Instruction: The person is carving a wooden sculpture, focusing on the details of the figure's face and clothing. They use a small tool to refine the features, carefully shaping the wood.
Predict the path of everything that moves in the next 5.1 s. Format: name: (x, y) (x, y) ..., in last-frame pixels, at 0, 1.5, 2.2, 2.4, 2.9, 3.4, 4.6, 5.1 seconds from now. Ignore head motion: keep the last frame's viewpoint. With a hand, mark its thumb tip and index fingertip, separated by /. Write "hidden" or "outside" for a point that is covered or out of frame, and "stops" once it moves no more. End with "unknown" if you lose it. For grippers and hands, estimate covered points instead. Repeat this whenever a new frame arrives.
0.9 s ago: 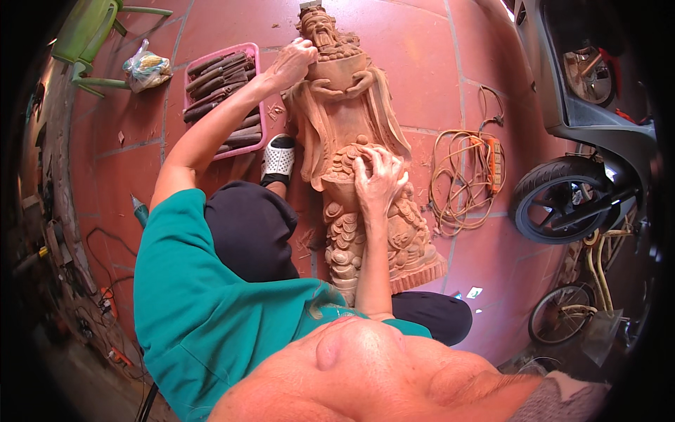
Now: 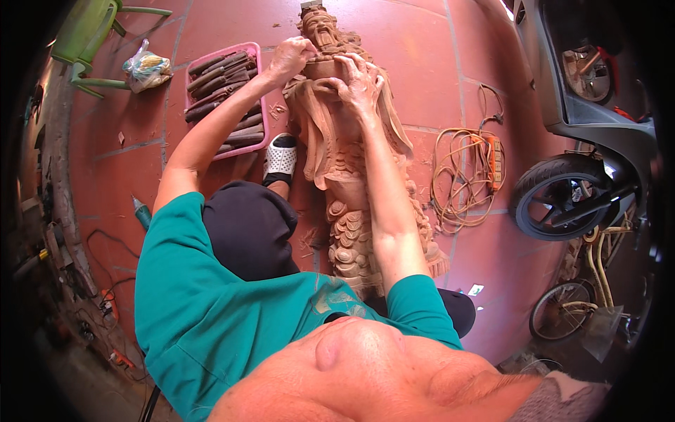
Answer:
small thin carving tool: (320, 55) (317, 87) (362, 107) (383, 114) (396, 141) (396, 143) (394, 141) (396, 137)
left hand: (310, 52)/(313, 52) (304, 80)/(306, 79) (359, 108)/(364, 102) (375, 115)/(374, 112) (390, 141)/(393, 132) (381, 144)/(374, 138) (383, 141)/(371, 143) (384, 136)/(370, 140)
right hand: (331, 81)/(338, 59) (327, 103)/(333, 84) (358, 111)/(357, 112) (387, 115)/(382, 119) (398, 149)/(391, 149) (392, 145)/(390, 148) (397, 142)/(395, 147) (403, 140)/(399, 136)

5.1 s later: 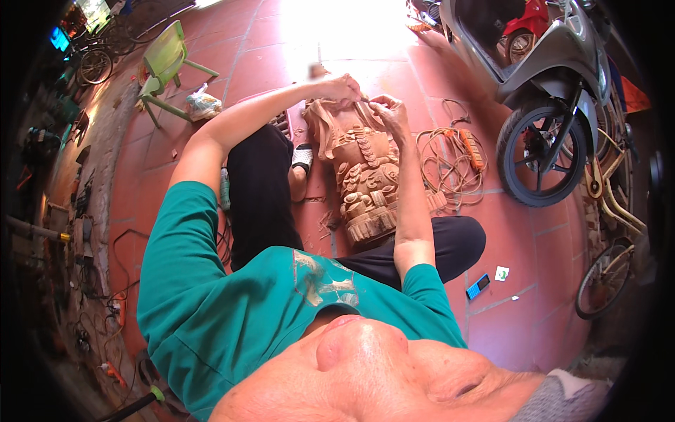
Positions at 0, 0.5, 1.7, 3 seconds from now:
left hand: (358, 99)/(352, 104) (363, 103)/(358, 106) (313, 85)/(312, 84) (331, 92)/(329, 93)
right hand: (371, 103)/(369, 103) (374, 106)/(377, 107) (355, 137)/(360, 130) (356, 137)/(359, 132)

